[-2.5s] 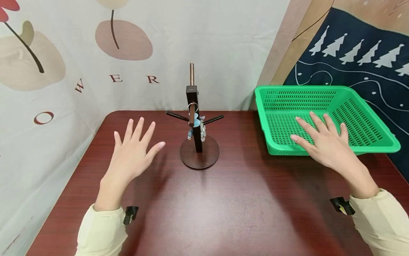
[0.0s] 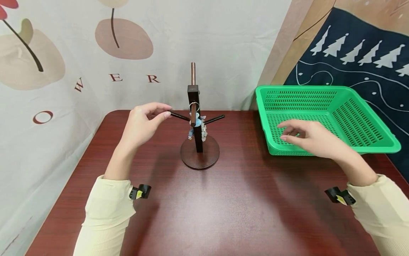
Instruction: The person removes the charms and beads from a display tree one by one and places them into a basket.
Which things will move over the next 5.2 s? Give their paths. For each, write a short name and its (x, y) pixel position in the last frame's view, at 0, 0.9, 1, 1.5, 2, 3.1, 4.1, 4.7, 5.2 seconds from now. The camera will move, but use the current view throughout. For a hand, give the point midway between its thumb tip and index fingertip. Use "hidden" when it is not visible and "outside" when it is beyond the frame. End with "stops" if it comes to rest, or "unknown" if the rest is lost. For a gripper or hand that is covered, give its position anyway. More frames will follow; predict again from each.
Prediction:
right hand: (274, 134) (231, 135) (227, 134) (211, 129) (199, 122) (188, 126) (186, 128) (197, 126) (201, 128)

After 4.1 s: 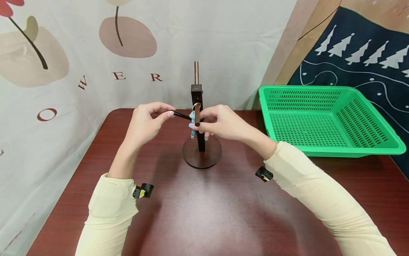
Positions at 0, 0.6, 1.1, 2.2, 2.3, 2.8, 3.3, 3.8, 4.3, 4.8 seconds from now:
light blue figurine keychain: (193, 119) (205, 118) (207, 121) (209, 128) (210, 128) (211, 132) (214, 136) (223, 130) (232, 119) (243, 111)
right hand: (189, 128) (200, 126) (204, 128) (208, 134) (208, 135) (209, 139) (214, 142) (221, 134) (230, 123) (240, 116)

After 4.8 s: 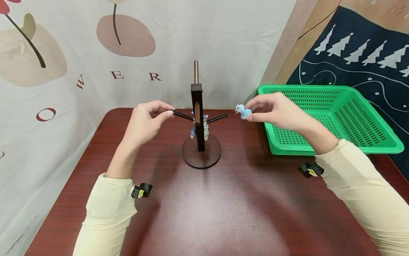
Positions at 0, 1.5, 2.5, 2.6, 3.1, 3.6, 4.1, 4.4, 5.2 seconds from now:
light blue figurine keychain: (243, 111) (287, 100) (303, 112) (304, 113) (306, 120) (303, 126) hidden hidden hidden
right hand: (241, 115) (286, 103) (302, 113) (302, 115) (304, 122) (301, 127) (303, 126) (303, 123) (291, 117)

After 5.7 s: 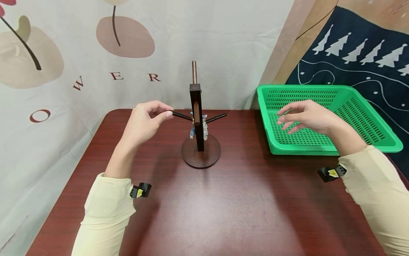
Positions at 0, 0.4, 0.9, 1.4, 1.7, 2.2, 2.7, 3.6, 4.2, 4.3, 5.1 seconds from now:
right hand: (273, 119) (264, 120) (254, 122) (241, 126) (233, 131) (220, 137) (208, 140) (201, 140) (203, 139) (203, 139) (209, 133)

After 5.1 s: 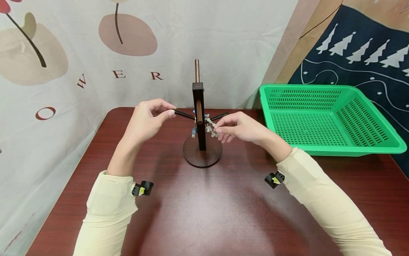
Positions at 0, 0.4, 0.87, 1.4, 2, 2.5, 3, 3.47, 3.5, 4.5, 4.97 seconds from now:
pale beaded bracelet: (212, 127) (214, 127) (219, 125) (223, 122) (227, 118) (231, 117) (237, 115) (246, 114) (247, 114) (273, 110) (282, 112)
right hand: (210, 132) (214, 130) (219, 128) (224, 124) (228, 119) (232, 116) (239, 115) (248, 114) (249, 114) (276, 109) (286, 112)

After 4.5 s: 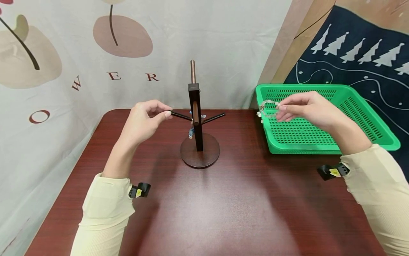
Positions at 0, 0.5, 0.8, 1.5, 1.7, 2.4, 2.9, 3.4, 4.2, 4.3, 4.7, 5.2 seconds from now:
pale beaded bracelet: (269, 110) (278, 111) (286, 114) (292, 124) (293, 126) (282, 140) (282, 140) (282, 140) (282, 140) (282, 140) (282, 140) hidden
right hand: (272, 109) (282, 112) (289, 115) (296, 123) (297, 125) (302, 130) (301, 126) (293, 123) (267, 123) (263, 123) (245, 125) (227, 123)

